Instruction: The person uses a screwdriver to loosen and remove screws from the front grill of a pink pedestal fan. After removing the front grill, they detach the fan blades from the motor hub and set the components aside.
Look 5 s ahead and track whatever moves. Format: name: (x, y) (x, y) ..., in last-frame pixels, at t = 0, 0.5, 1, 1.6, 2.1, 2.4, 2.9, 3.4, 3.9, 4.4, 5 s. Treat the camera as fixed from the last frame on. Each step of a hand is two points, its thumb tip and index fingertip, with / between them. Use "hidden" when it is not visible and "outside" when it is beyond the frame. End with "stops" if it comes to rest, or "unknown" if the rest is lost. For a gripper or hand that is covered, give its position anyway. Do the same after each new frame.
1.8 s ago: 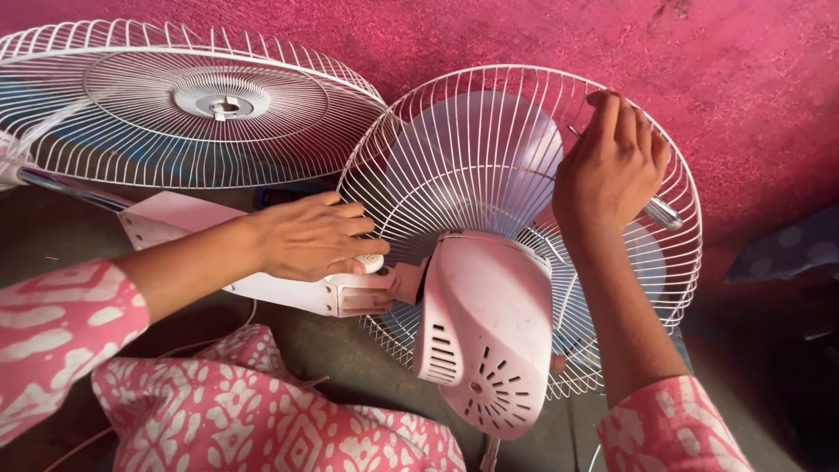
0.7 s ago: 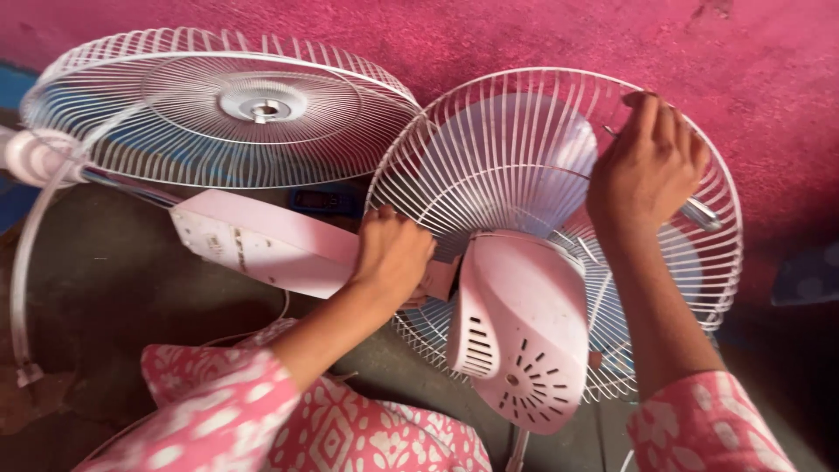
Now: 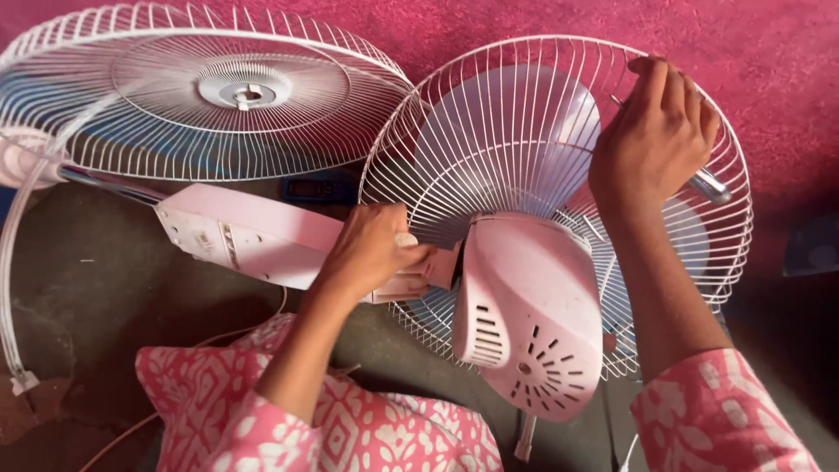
left hand: (425, 248)/(403, 238) (413, 256)/(422, 236) (421, 256)/(406, 218) (420, 254)/(415, 228) (420, 253)/(425, 229) (434, 243)/(412, 223) (408, 254)/(418, 217) (407, 258)/(416, 224) (424, 249)/(413, 220) (423, 245)/(427, 226) (429, 247)/(400, 226)
right hand: (654, 96)/(642, 78) (650, 93)/(640, 78) (646, 90)/(639, 74) (651, 92)/(645, 73) (650, 94)/(644, 74) (653, 96)/(648, 76) (650, 100)/(646, 77) (649, 97)/(646, 77) (648, 105)/(646, 79) (638, 106)/(641, 85) (634, 106)/(640, 81)

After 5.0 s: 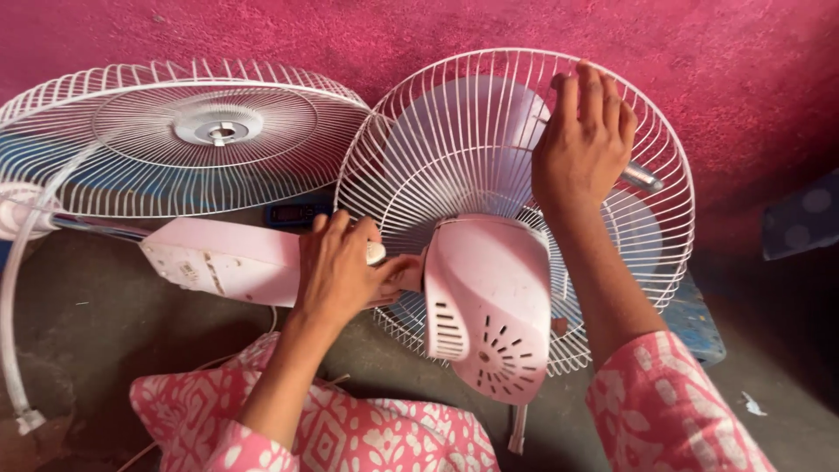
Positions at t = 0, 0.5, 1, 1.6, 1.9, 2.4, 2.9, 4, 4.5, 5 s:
left hand: (397, 259)/(367, 242) (382, 256)/(350, 235) (358, 268)/(381, 233) (401, 240)/(367, 248) (400, 245)/(375, 243) (392, 249)/(358, 242) (380, 243)/(357, 240) (391, 268)/(380, 233) (396, 279)/(354, 256) (382, 283)/(372, 224)

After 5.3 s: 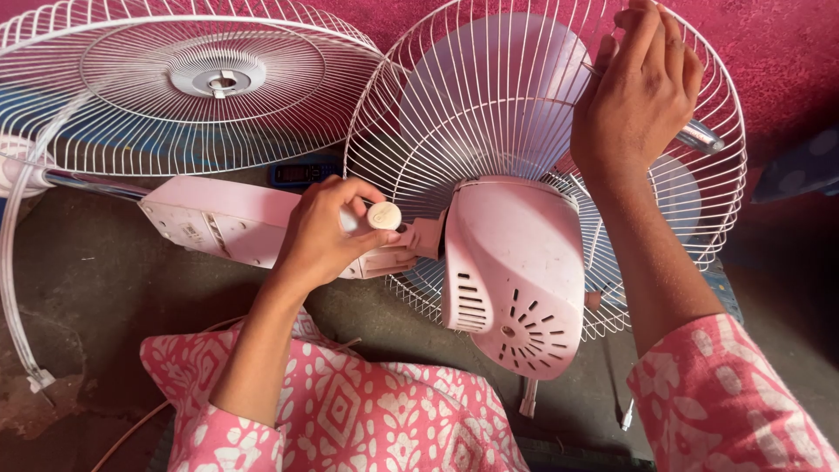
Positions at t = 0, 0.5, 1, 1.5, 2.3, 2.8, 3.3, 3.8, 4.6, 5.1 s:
white plastic knob screw: (383, 216) (360, 200) (372, 208) (382, 198) (383, 201) (384, 203) (388, 208) (390, 212) (408, 219) (407, 223)
clear-handled screwdriver: (690, 132) (690, 129) (686, 138) (601, 174) (490, 221) (544, 210) (541, 204) (563, 147) stops
left hand: (394, 238)/(378, 203) (356, 185)/(349, 196) (376, 201)/(371, 192) (386, 194)/(376, 191) (378, 208)/(375, 189) (386, 210)/(387, 188) (387, 217)/(393, 196) (394, 218)/(397, 198) (400, 229)/(409, 205) (402, 230)/(409, 211)
right hand: (623, 49)/(638, 10) (628, 47)/(642, 5) (617, 57)/(630, 18) (498, 203)/(501, 174) (404, 213)/(393, 180) (445, 218)/(435, 217) (438, 209)/(429, 199) (466, 115)/(456, 93) (469, 123)/(464, 105) (470, 126)/(467, 108)

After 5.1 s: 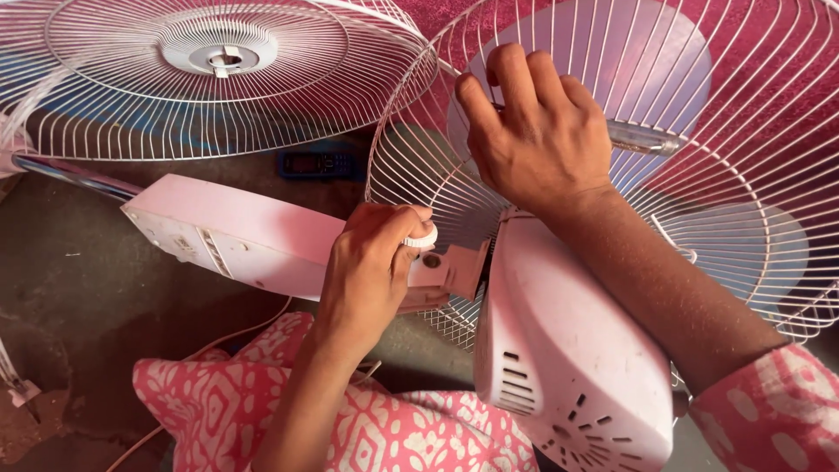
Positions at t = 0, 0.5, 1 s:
left hand: (414, 245)/(421, 224) (432, 253)/(424, 222) (408, 264)/(433, 230)

